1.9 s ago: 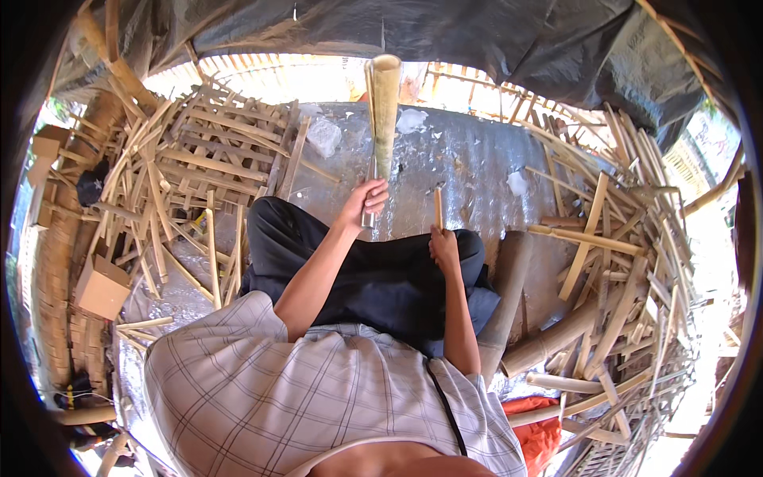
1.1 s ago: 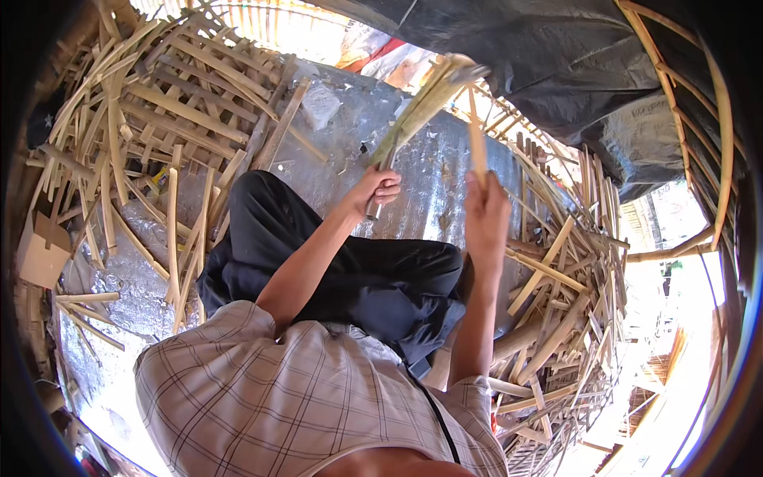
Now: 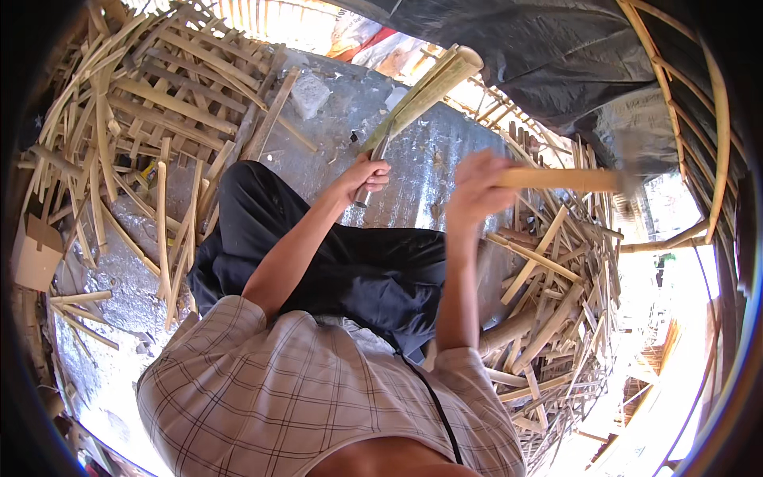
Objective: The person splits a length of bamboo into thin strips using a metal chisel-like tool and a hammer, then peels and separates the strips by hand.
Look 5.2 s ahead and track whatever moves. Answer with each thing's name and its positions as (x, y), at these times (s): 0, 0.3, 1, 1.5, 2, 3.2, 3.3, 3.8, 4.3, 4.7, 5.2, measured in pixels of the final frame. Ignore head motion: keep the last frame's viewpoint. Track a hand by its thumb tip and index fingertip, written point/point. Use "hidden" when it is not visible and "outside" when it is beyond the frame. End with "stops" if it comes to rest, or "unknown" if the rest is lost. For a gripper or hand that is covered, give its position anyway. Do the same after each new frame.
thick green bamboo tube: (420, 98) (418, 114) (409, 86) (402, 89) (381, 75) (411, 80) (413, 82) (403, 70) (428, 94) (415, 73) (421, 92)
wooden-handled hammer: (563, 179) (488, 71) (410, 154) (400, 170) (389, 147) (451, 138) (386, 144) (390, 131) (385, 134) (384, 142) (373, 141)
metal chisel-like blade: (372, 167) (370, 173) (363, 169) (356, 175) (352, 167) (362, 160) (358, 160) (353, 158) (358, 168) (350, 163) (345, 168)
left hand: (390, 167)/(387, 159) (385, 178)/(378, 170) (384, 165)/(378, 163) (379, 165)/(371, 167) (368, 157)/(356, 163) (381, 150)/(372, 152) (373, 160)/(365, 163) (374, 140)/(360, 144) (379, 159)/(367, 161) (365, 160)/(352, 163) (363, 161)/(353, 163)
right hand: (502, 159)/(484, 167) (455, 142)/(457, 156) (399, 194)/(406, 189) (398, 195)/(404, 193) (395, 176)/(400, 179) (431, 147)/(433, 152) (388, 171)/(393, 174) (394, 154)/(399, 159) (395, 148)/(398, 157) (389, 165)/(393, 175) (385, 150)/(390, 157)

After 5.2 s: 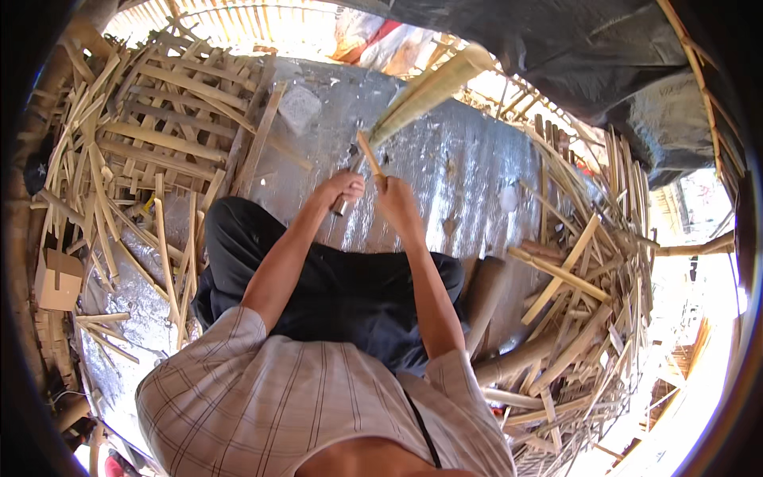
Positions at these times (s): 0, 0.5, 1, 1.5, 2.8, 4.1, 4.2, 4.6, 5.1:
thick green bamboo tube: (427, 93) (443, 113) (413, 84) (413, 84) (413, 84) (413, 84) (413, 84) (413, 84) (402, 91)
wooden-handled hammer: (370, 157) (392, 134) (411, 189) (397, 119) (421, 194) stops
metal chisel-like blade: (348, 185) (350, 182) (340, 184) (335, 224) (393, 198) stops
left hand: (365, 177)/(353, 180) (363, 183)/(353, 186) (349, 187)/(344, 187) (344, 229)/(337, 232) (348, 176)/(343, 168) (397, 114)/(390, 113) (400, 117)/(395, 115) (395, 88)/(395, 83) (366, 118)/(375, 114)
right hand: (382, 167)/(391, 173) (398, 159)/(405, 163) (404, 205)/(404, 219) (397, 126)/(401, 131) (409, 215)/(422, 207) (432, 186)/(436, 180) (438, 171)/(444, 163) (446, 164)/(451, 159) (445, 169)/(452, 168)

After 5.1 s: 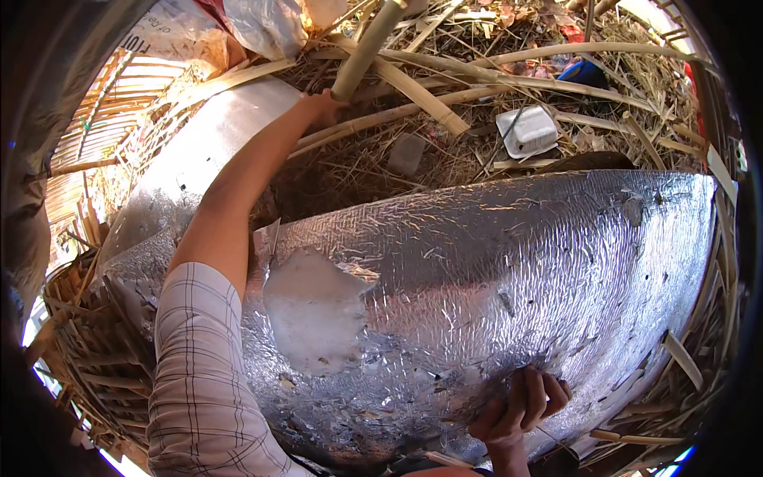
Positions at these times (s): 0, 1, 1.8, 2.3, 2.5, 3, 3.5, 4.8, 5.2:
thick green bamboo tube: (367, 48) outside hidden hidden hidden hidden hidden hidden hidden
left hand: (335, 131)/(349, 107) (372, 7)/(380, 10) unknown
right hand: (496, 403)/(519, 376) (486, 385)/(513, 358) (502, 412)/(517, 395) outside outside outside outside outside outside

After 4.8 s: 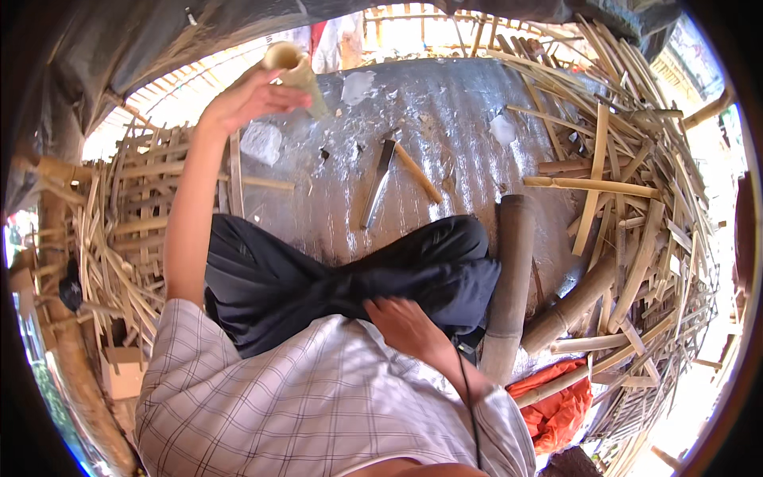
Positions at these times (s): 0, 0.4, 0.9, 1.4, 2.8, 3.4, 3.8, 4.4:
thick green bamboo tube: (298, 81) (306, 100) (291, 106) (290, 120) (250, 159) (284, 131) (288, 111) (265, 110)
thin bamboo strip: hidden hidden hidden hidden hidden hidden (289, 121) (343, 195)
left hand: (278, 68)/(302, 78) (302, 81)/(319, 79) (288, 88)/(301, 74) (283, 81)/(294, 66) (222, 123)/(254, 137) (265, 76)/(296, 105) (266, 32)/(295, 58) (194, 32)/(214, 38)
right hand: (388, 323)/(374, 306) (369, 278)/(346, 254) (321, 285)/(324, 278) (335, 286)/(330, 282) (262, 177)/(265, 175) (299, 156)/(302, 159) (309, 156)/(319, 166) (397, 235)/(411, 247)

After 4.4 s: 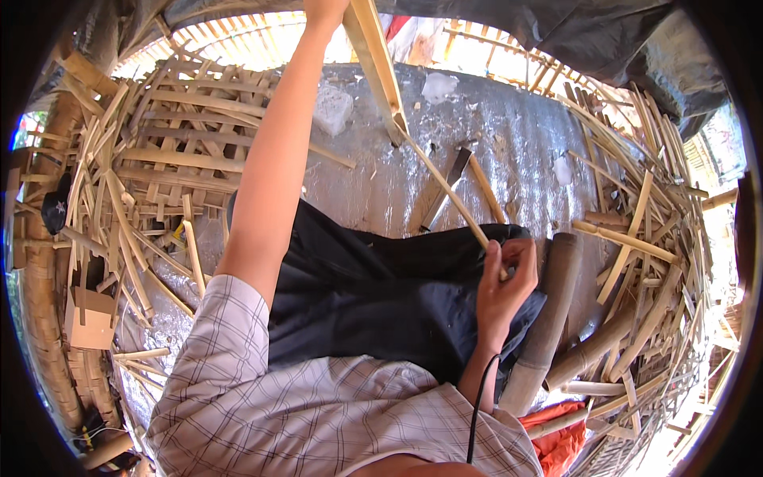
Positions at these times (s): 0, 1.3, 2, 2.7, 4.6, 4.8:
thick green bamboo tube: (376, 66) (405, 71) (398, 74) (397, 74) (354, 123) (343, 122)
thin bamboo strip: (444, 185) (446, 226) (449, 214) (461, 210) hidden hidden
left hand: outside outside outside outside (283, 48)/(317, 63) (267, 65)/(304, 77)
right hand: (493, 243)/(505, 258) (446, 155)/(442, 163) (422, 147)/(416, 156) (474, 137)/(467, 138) (477, 214)/(483, 209) (485, 212)/(493, 214)

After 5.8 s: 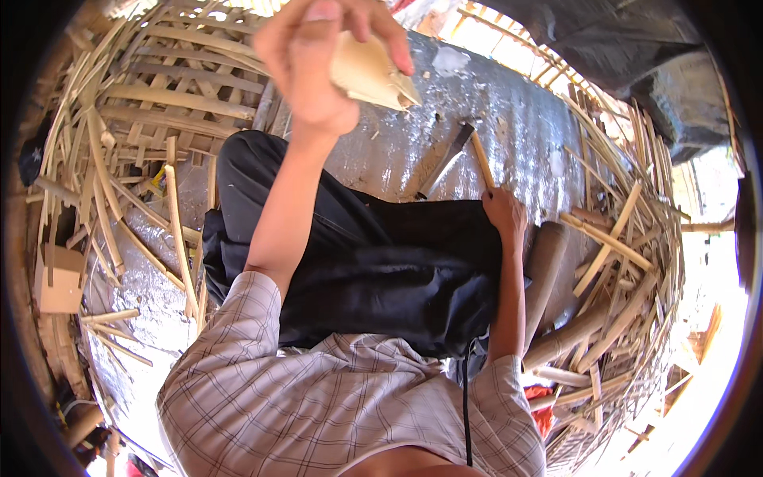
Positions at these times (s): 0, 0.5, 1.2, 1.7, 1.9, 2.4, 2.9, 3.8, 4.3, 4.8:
thick green bamboo tube: (372, 74) (383, 69) (424, 74) (432, 63) (438, 53) (439, 35) (443, 28) (479, 44) (511, 52) (474, 41)
wooden-handled hammer: (482, 162) (482, 159) (482, 159) (482, 156) (474, 148) (477, 134) (507, 128) (537, 139) (573, 101) (450, 48)
metal chisel-like blade: (445, 162) (443, 160) (463, 147) (483, 148) (481, 147) (483, 141) (518, 121) (543, 131) (588, 106) (505, 39)
left hand: (328, 12)/(370, 34) (411, 40)/(413, 26) (394, 65)/(361, 27) (385, 22)/outside (406, 13)/outside (412, 21)/outside (427, 45)/outside (464, 83)/outside (503, 139)/(500, 26) (457, 167)/(485, 26)
right hand: (489, 193)/(492, 197) (439, 165)/(451, 172) (449, 166)/(462, 159) (476, 162)/(482, 157) (472, 161)/(476, 159) (467, 138)/(466, 139) (494, 140)/(477, 125) (498, 165)/(475, 140) (490, 122)/(505, 109) (444, 97)/(472, 95)

